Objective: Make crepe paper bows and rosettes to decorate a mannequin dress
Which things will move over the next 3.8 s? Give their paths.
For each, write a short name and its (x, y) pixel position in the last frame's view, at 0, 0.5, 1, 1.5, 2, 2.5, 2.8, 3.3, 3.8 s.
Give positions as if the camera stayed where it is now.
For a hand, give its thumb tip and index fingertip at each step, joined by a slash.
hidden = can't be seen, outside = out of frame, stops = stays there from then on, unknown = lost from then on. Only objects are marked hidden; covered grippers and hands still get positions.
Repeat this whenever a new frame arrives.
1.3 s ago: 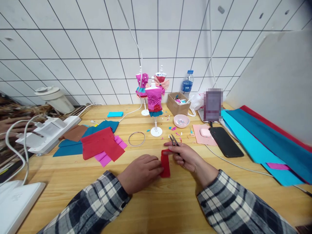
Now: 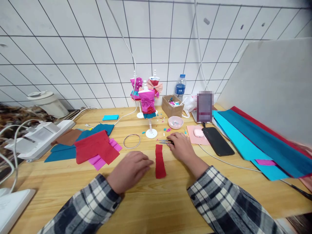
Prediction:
red crepe paper strip: (160, 161) (159, 161) (160, 157) (151, 147) stops
thin white tape roll: (132, 141) (132, 141) (132, 142) (153, 148) (147, 148) (138, 144) (143, 151) stops
left hand: (146, 167)/(153, 164) (112, 158)/(109, 151) (131, 149)/(131, 149) (151, 159)/(156, 161) (150, 160)/(154, 162) (139, 149)/(143, 150) (148, 157)/(151, 158) (149, 158)/(152, 160) (149, 160)/(153, 163)
right hand: (169, 143)/(168, 138) (159, 156)/(158, 152) (163, 146)/(160, 142) (161, 151)/(154, 137) (154, 155)/(154, 149) (169, 144)/(168, 141) (175, 143)/(176, 142) (169, 143)/(169, 140) (155, 153)/(154, 154)

